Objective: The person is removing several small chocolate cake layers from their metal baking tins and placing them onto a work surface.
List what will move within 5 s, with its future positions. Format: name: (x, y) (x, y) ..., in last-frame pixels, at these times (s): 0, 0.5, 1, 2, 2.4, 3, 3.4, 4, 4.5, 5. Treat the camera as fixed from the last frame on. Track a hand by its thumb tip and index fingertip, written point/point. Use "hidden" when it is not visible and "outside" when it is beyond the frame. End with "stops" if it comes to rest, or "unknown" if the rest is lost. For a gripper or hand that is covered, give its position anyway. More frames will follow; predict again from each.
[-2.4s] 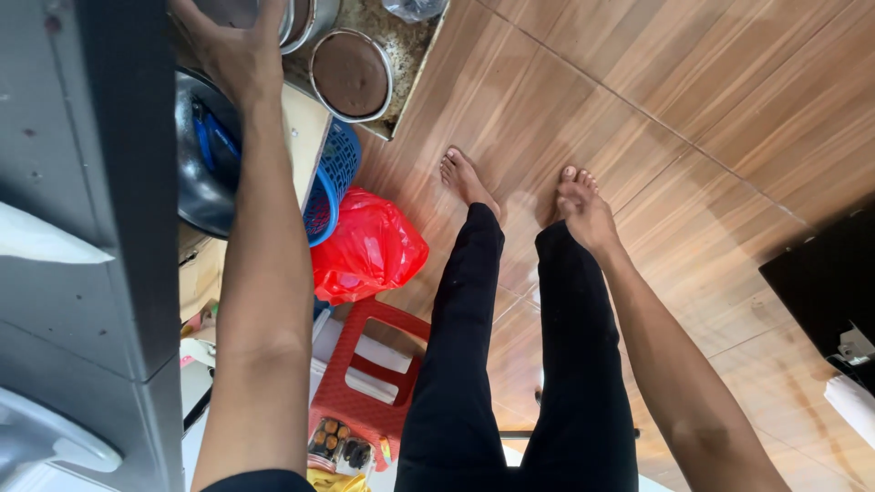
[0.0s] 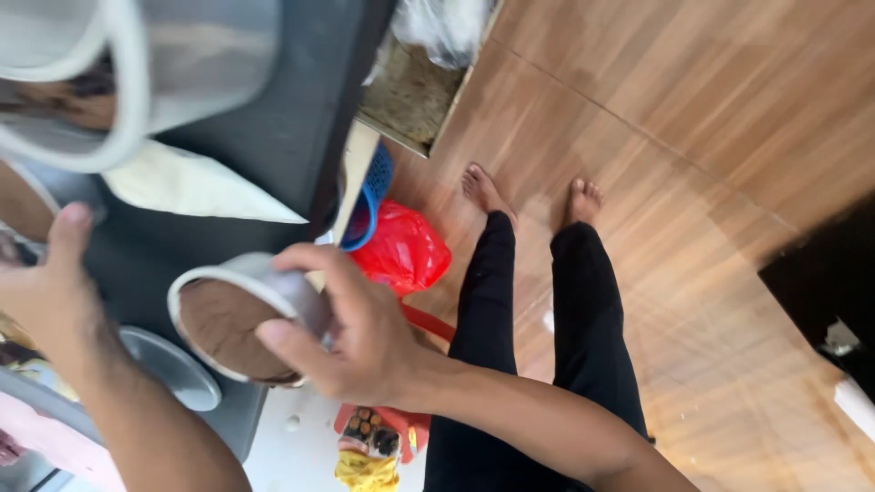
small tin of light brown cake: (246, 321) outside hidden hidden hidden hidden hidden hidden hidden hidden
medium tin of light brown cake: (36, 201) (6, 145) hidden hidden hidden hidden hidden hidden hidden hidden
small tin of dark chocolate cake: hidden hidden hidden (150, 24) (104, 51) (114, 86) (59, 100) (151, 58) (543, 178) (626, 237)
left hand: (71, 216)/(24, 213) (67, 162)/(5, 132) unknown
right hand: (264, 336)/(282, 273) outside (623, 67)/(659, 26) (571, 265)/(565, 250) (581, 240)/(578, 223) (571, 231)/(567, 217) (570, 221)/(568, 204) (571, 215)/(567, 202) (624, 211)/(609, 187) (654, 244)/(632, 206)

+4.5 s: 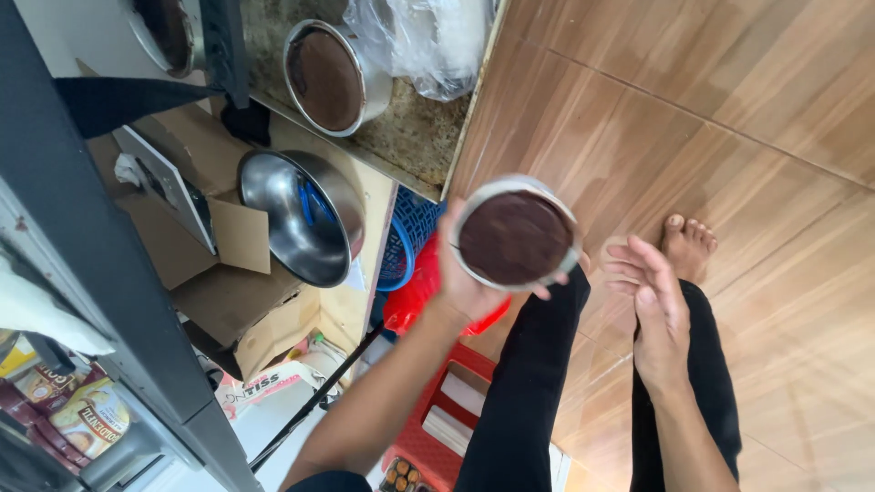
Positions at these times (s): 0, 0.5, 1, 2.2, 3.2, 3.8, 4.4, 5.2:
small tin of brown cake with dark edge: (332, 79) (332, 79) (332, 79) (294, 42) hidden hidden hidden hidden
small tin of dark chocolate cake: (515, 235) (614, 336) (626, 319) (669, 331) (690, 321) (638, 421) (103, 207) outside
left hand: (449, 197)/(536, 203) (540, 296)/(562, 289) (423, 125)/(426, 123) (352, 10)/(349, 8) unknown
right hand: (641, 285)/(630, 240) (667, 356)/(653, 280) (674, 344)/(671, 266) (723, 352)/(713, 290) (748, 331)/(730, 273) outside/(684, 406) outside/(23, 229) outside

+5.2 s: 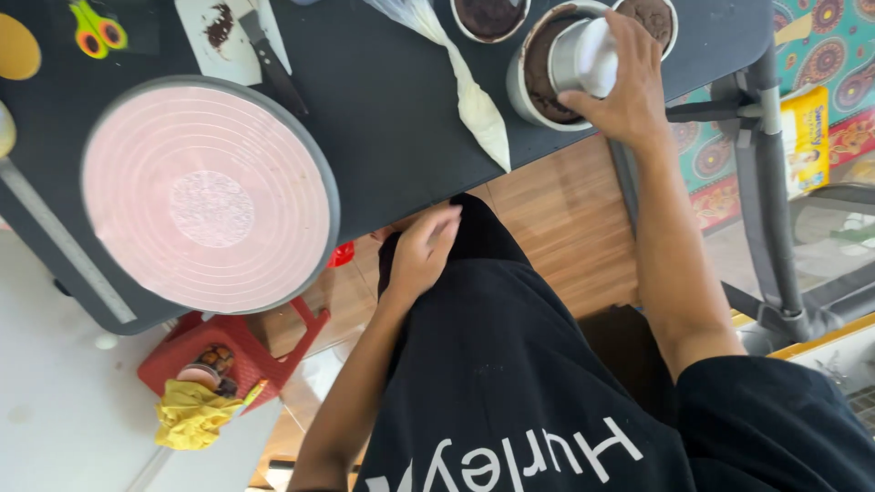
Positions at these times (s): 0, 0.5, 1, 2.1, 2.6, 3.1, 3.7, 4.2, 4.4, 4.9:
small paper-lined metal tin: (585, 57) (571, 64) (573, 59) (573, 51) (580, 49) (580, 50) (593, 37) (642, 23) (574, 94) (379, 125)
small round chocolate cake layer: hidden hidden hidden hidden hidden hidden hidden (638, 27) (573, 97) (379, 124)
left hand: (453, 227)/(455, 212) (532, 128)/(521, 87) (524, 126)/(519, 83) (522, 125)/(517, 89) (523, 125)/(517, 87) (528, 143)/(544, 75) (544, 151)/(557, 88) (568, 108)/(556, 96) (537, 120)/(507, 87) (354, 143)/(368, 134)
right hand: (568, 97)/(611, 20) (570, 103)/(572, 26) (575, 96)/(572, 24) (574, 97)/(561, 19) (574, 94)/(576, 10) (583, 78)/outside (600, 55)/outside (694, 20)/outside (620, 72)/(568, 60) (489, 168)/(488, 145)

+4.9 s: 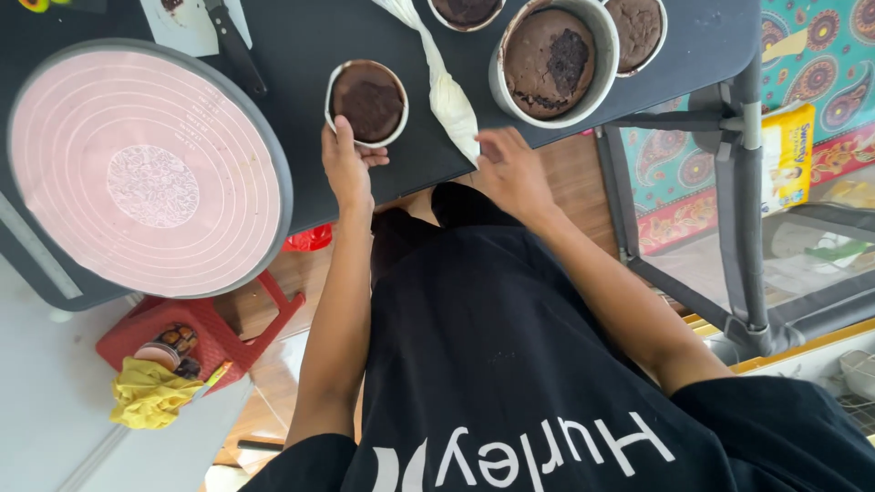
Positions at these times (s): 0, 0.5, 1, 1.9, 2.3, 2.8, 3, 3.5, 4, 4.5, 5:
small paper-lined metal tin: (366, 102) (369, 122) (426, 99) outside stops
small round chocolate cake layer: (366, 101) (369, 121) (428, 99) outside stops
piping bag of white cream: (451, 107) (451, 113) (703, 50) (621, 15) (603, 11) stops
pink cake turntable: (149, 175) (149, 175) (149, 175) (149, 175) (129, 190) (127, 148) (109, 150) (98, 155) (70, 146) stops
left hand: (338, 119)/(354, 112) (340, 130)/(357, 127) (399, 100)/(392, 91) (345, 243)/(354, 218) (180, 305)/(194, 281) (43, 248)/(30, 223) (31, 250)/(13, 225) (1, 259)/outside (130, 299)/(127, 300) outside outside
right hand: (478, 159)/(478, 135) (470, 138)/(464, 78) (690, 69)/(717, 21) (609, 51)/outside (555, 65)/(537, 51) (232, 163)/(226, 98) (216, 163)/(204, 92) (403, 76)/(401, 87) (389, 69)/(383, 96) (372, 68)/(377, 5) (370, 110)/(393, 78)

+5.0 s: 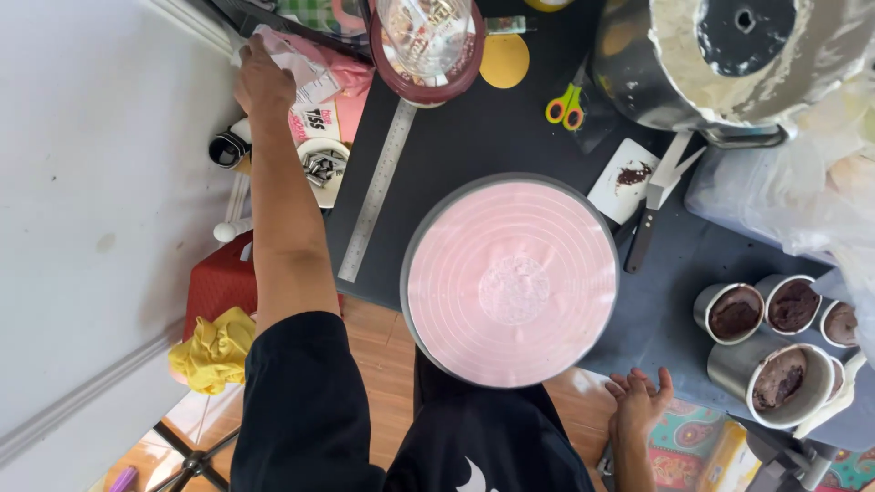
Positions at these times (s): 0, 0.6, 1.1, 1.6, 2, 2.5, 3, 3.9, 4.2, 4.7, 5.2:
white paper tissue: (280, 55) (261, 135) (672, 417) (684, 405) (666, 348) (670, 309) (685, 391) (674, 345) (714, 412) (719, 436) (666, 393)
left hand: (285, 73)/(256, 38) (230, 122)/(236, 125) (644, 481)/(644, 440) (668, 474)/(658, 449) outside/(664, 472) (622, 474)/(616, 455) (621, 455)/(614, 437) (640, 459)/(638, 444) (672, 416)/(666, 368) (700, 436)/(732, 436) (662, 356)/(642, 360)
right hand: (635, 375)/(665, 368) (655, 337)/(700, 325) (626, 406)/(617, 395) (610, 405)/(662, 388) (599, 365)/(627, 330) (613, 304)/(635, 270) (636, 381)/(680, 361) (661, 345)/(660, 327) (701, 400)/(693, 387) (663, 397)/(651, 386) (717, 366)/(694, 355)

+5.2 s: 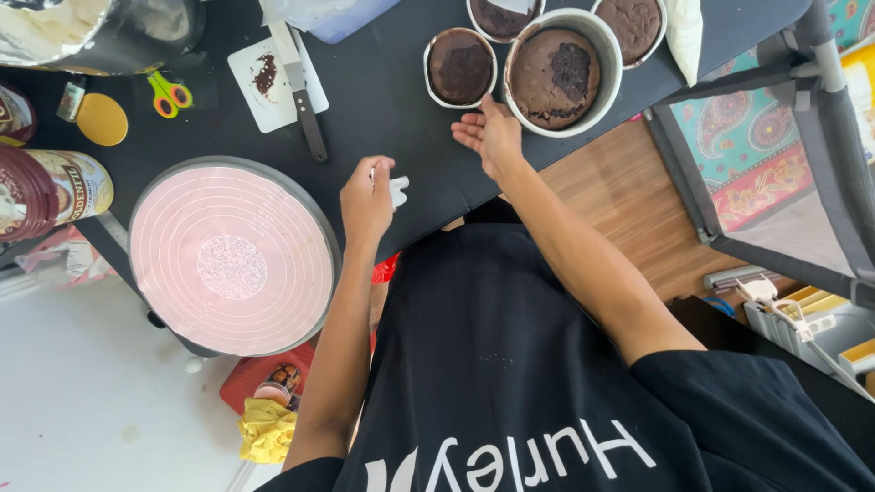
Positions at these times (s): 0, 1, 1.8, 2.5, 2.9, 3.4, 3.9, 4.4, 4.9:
small paper-lined metal tin: (459, 68) (462, 115) (436, 132) (478, 86) (445, 133) (405, 125) (462, 141) (448, 166) (715, 61)
small round chocolate cake layer: (459, 67) (461, 115) (436, 131) (476, 85) (445, 131) (395, 152) (377, 139) (357, 136) (357, 136)
white paper tissue: (392, 189) (367, 184) (234, 70) stops
left hand: (384, 159)/(395, 173) (324, 158)/(328, 140) (302, 149)/(317, 79) (324, 142)/(369, 90) (328, 142)/(371, 91) (346, 147)/(386, 119) (397, 150)/(355, 95) (400, 127)/(372, 76) (468, 96)/(466, 91)
right hand: (487, 94)/(474, 104) (506, 97)/(443, 86) (525, 89)/(480, 64) (522, 69)/(475, 53) (485, 98)/(446, 90) (392, 140)/(395, 82) (522, 107)/(458, 113) (472, 155)/(464, 154) (726, 84)/(745, 57)

